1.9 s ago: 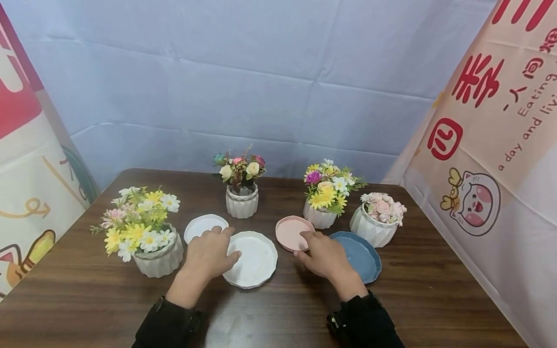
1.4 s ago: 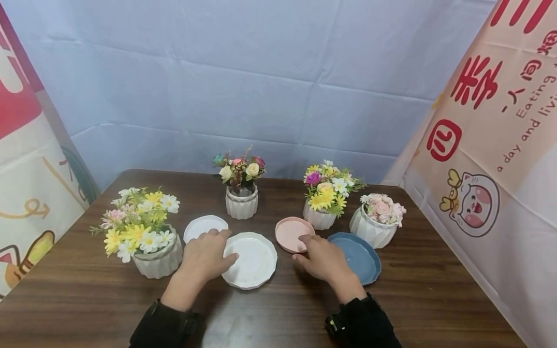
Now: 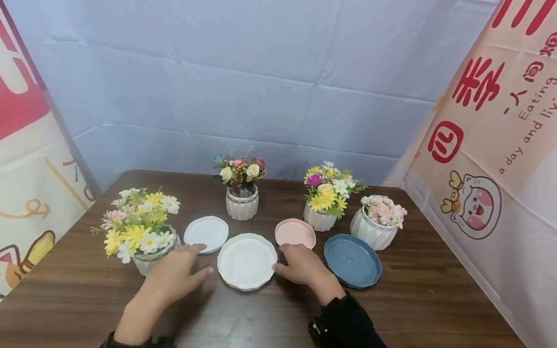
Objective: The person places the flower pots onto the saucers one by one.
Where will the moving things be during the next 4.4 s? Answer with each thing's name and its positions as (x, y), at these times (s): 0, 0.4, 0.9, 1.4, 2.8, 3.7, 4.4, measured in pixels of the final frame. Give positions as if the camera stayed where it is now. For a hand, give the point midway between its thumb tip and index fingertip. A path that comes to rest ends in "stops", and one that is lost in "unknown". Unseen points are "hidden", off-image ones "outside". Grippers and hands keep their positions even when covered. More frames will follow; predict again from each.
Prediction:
left hand: (216, 256) (205, 258) (191, 263) (175, 269) (158, 243) stops

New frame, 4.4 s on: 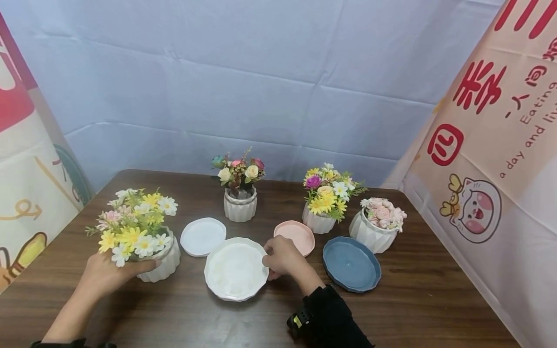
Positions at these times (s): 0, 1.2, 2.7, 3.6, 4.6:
white pot of yellow and white daisies: (145, 239) (145, 239) (133, 232) (167, 238) (192, 249)
large white scalloped saucer: (237, 269) (203, 277) stops
left hand: (154, 246) (154, 245) (149, 231) (183, 244) (205, 257)
right hand: (271, 259) (241, 264) stops

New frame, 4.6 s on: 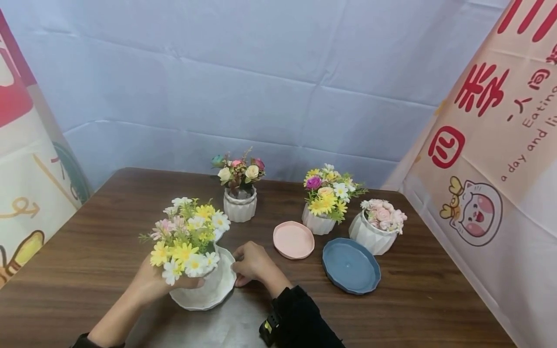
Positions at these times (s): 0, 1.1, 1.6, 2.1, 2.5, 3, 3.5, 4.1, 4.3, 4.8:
white pot of yellow and white daisies: (191, 249) (190, 249) (184, 246) (164, 241) (147, 234) (136, 228) (129, 222) stops
large white scalloped saucer: (203, 277) (203, 278) (198, 276) (179, 272) (162, 268) (152, 260) (146, 253) stops
left hand: (204, 257) (207, 258) (200, 255) (181, 250) (161, 246) (148, 238) (137, 231) stops
right hand: (239, 264) (241, 274) (238, 273) (220, 268) (202, 269) (190, 262) (184, 253) stops

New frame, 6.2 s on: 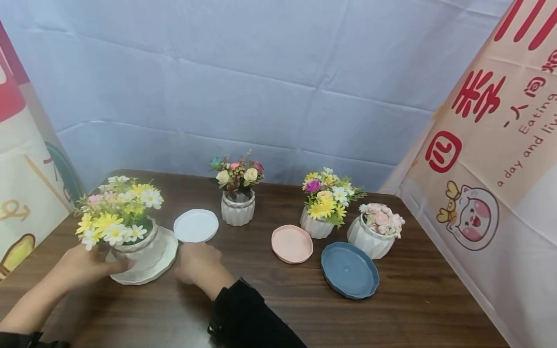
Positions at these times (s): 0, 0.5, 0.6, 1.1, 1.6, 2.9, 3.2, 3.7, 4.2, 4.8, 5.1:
left hand: (133, 248) (123, 269) (123, 276) (131, 278) (158, 281) (198, 247) (193, 238) (194, 244) (193, 240) stops
right hand: (190, 270) (189, 276) (190, 277) (193, 276) (211, 268) (243, 227) (253, 217) (257, 203) (251, 196) stops

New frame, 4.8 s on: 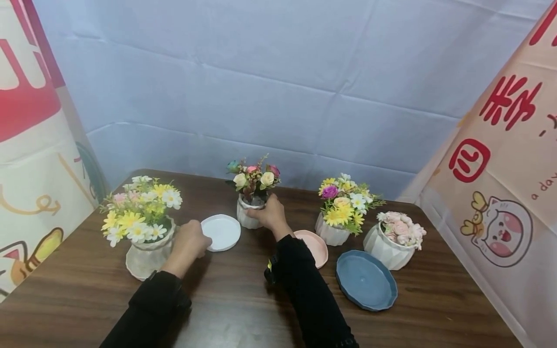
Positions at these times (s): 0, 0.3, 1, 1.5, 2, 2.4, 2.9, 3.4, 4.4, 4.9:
small white saucer: (219, 232) (220, 233) (222, 233) (224, 235) (229, 239) (237, 247) stops
left hand: (208, 241) (208, 239) (208, 241) (210, 242) (214, 246) (223, 247) stops

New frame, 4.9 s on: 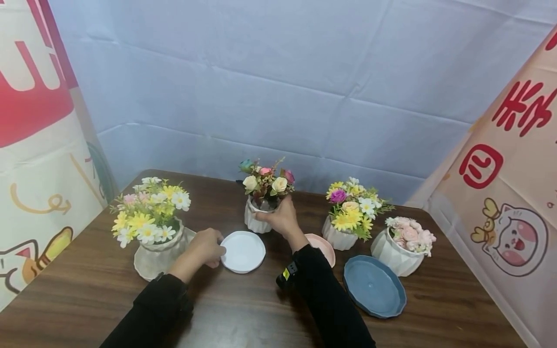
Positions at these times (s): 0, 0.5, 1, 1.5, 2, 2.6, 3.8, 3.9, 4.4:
small white saucer: (242, 251) (242, 251) (242, 252) (241, 254) (242, 254) (241, 254) (235, 242) (235, 240) (234, 236)
white pot of multicolored roses: (263, 198) (261, 205) (253, 213) (242, 228) (242, 229) (241, 230) (235, 216) (234, 214) (234, 210)
left hand: (228, 248) (228, 248) (227, 247) (225, 250) (224, 251) (224, 248) (221, 240) (220, 238) (219, 235)
right hand: (272, 201) (269, 206) (261, 217) (253, 228) (254, 229) (255, 230) (252, 220) (251, 218) (248, 216)

